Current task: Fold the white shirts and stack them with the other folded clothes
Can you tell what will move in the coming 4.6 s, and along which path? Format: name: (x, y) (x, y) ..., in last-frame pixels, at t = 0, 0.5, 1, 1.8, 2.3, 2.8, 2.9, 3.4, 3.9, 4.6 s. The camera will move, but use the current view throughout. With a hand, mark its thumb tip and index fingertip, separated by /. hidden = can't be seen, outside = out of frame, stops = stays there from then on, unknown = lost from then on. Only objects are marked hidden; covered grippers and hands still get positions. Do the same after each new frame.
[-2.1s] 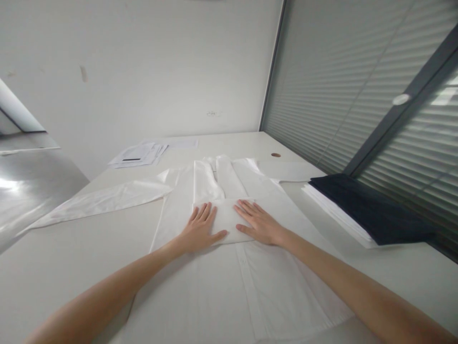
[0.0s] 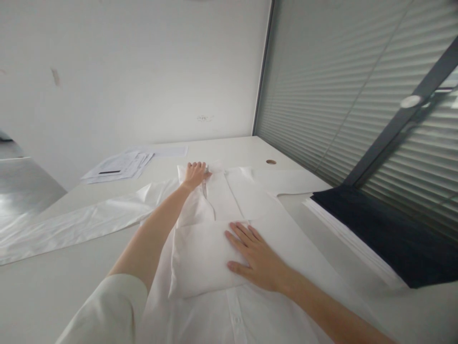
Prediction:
folded white shirt: (213, 227) (211, 243) (212, 244) (212, 237) (212, 240) (212, 242) stops
left hand: (210, 173)/(205, 168) (216, 196)/(214, 191) (186, 197)/(181, 195) (187, 201)/(185, 191) (175, 235)/(166, 247) (170, 273)/(170, 274) (169, 272)/(171, 270) (177, 277)/(171, 252) (177, 277)/(182, 257) (183, 262)/(182, 236)
right hand: (227, 266)/(225, 233) (227, 263)/(225, 233) (233, 216)/(233, 210) (227, 189)/(227, 181) (242, 212)/(249, 218) (253, 244)/(262, 253) (254, 245)/(261, 252) (254, 253)/(255, 239) (255, 256)/(256, 234) (254, 246)/(255, 227)

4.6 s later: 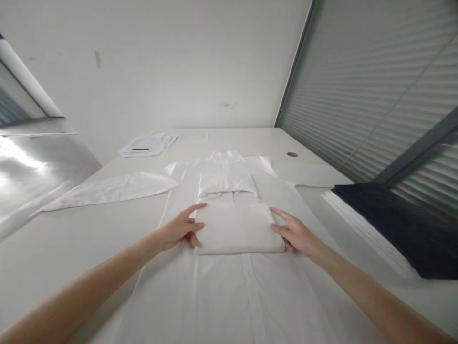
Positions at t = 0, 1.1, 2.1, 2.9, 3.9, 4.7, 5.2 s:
left hand: (209, 224)/(205, 207) (199, 211)/(195, 196) (226, 209)/(231, 201) (216, 196)/(222, 189) (217, 197)/(223, 193) (222, 200)/(221, 201) (225, 198)/(221, 196)
right hand: (270, 223)/(270, 210) (269, 209)/(269, 197) (245, 236)/(243, 212) (245, 195)/(239, 185) (245, 193)/(245, 195) (242, 198)/(244, 197) (242, 196)/(241, 197)

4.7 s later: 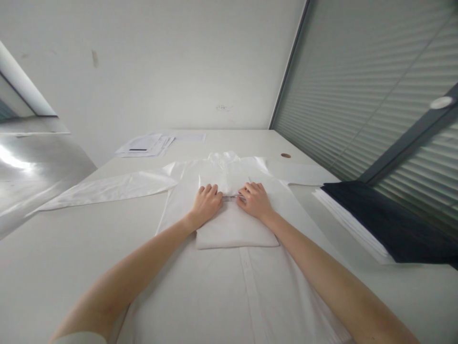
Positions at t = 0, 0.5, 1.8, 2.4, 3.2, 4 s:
left hand: (220, 198)/(219, 199) (222, 196)/(219, 194) (204, 188)/(200, 184) (204, 191)/(205, 181) (225, 189)/(223, 176) (206, 189)/(199, 184)
right hand: (239, 196)/(240, 196) (239, 195)/(238, 195) (240, 194)/(238, 193) (234, 200)/(231, 188) (239, 203)/(237, 188) (247, 188)/(250, 188)

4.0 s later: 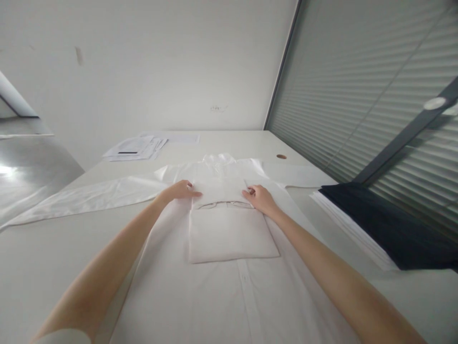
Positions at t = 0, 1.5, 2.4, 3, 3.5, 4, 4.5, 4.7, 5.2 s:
folded white shirt: (227, 218) (230, 214) (235, 221) (234, 224) stops
left hand: (200, 194)/(193, 189) (199, 211)/(202, 200) (201, 211)/(204, 208) (196, 210)/(202, 212) (223, 225)/(228, 210) (225, 256)/(230, 216) (223, 258)/(237, 235) (230, 239)/(235, 230) (232, 249)/(228, 211)
right hand: (243, 192)/(246, 192) (254, 210)/(252, 205) (263, 202)/(254, 200) (266, 205)/(250, 201) (257, 200)/(246, 196) (234, 227)/(233, 205) (234, 230)/(232, 207) unknown

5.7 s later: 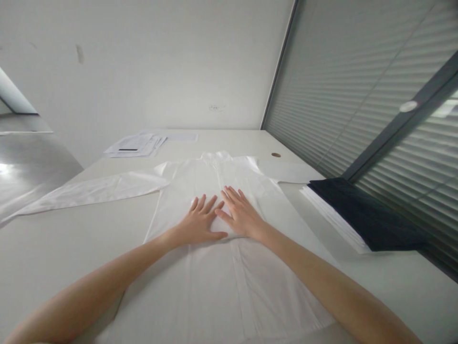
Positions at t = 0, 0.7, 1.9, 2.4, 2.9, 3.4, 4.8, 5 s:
folded white shirt: (226, 216) (226, 216) (229, 215) (233, 213) (366, 177) (378, 202) (370, 207) (370, 207)
left hand: (226, 237)/(223, 202) (225, 235)/(225, 205) (225, 238)/(233, 234) (223, 239)/(235, 235) (221, 235)/(233, 233) (223, 234)/(234, 232) (223, 236)/(229, 238) (224, 236)/(228, 239)
right hand: (217, 210)/(221, 192) (232, 209)/(235, 192) (249, 199)/(249, 194) (252, 201)/(253, 192) (395, 189)/(420, 180) (403, 211)/(435, 199) (341, 167)/(346, 168) (323, 176)/(331, 175)

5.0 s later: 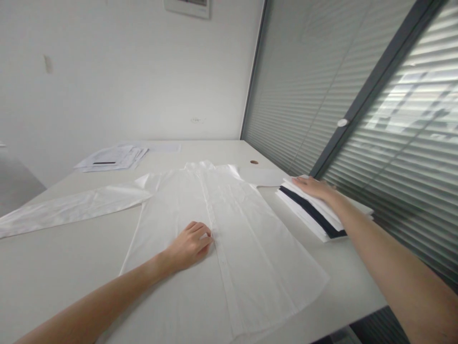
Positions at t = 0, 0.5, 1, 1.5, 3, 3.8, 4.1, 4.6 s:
white long-sleeved button shirt: (215, 240) (215, 240) (215, 240) (215, 240) (205, 236) stops
left hand: (209, 242)/(213, 243) (209, 242)/(213, 244) (208, 243)/(215, 239) (209, 242)/(215, 237) (44, 198)/(10, 185) (218, 218)/(224, 212) (166, 189)/(170, 182) (148, 209)/(146, 188)
right hand: (290, 178)/(297, 177) (286, 188)/(295, 182) (285, 188)/(295, 184) (232, 187)/(233, 183) (232, 192)/(230, 189) unknown

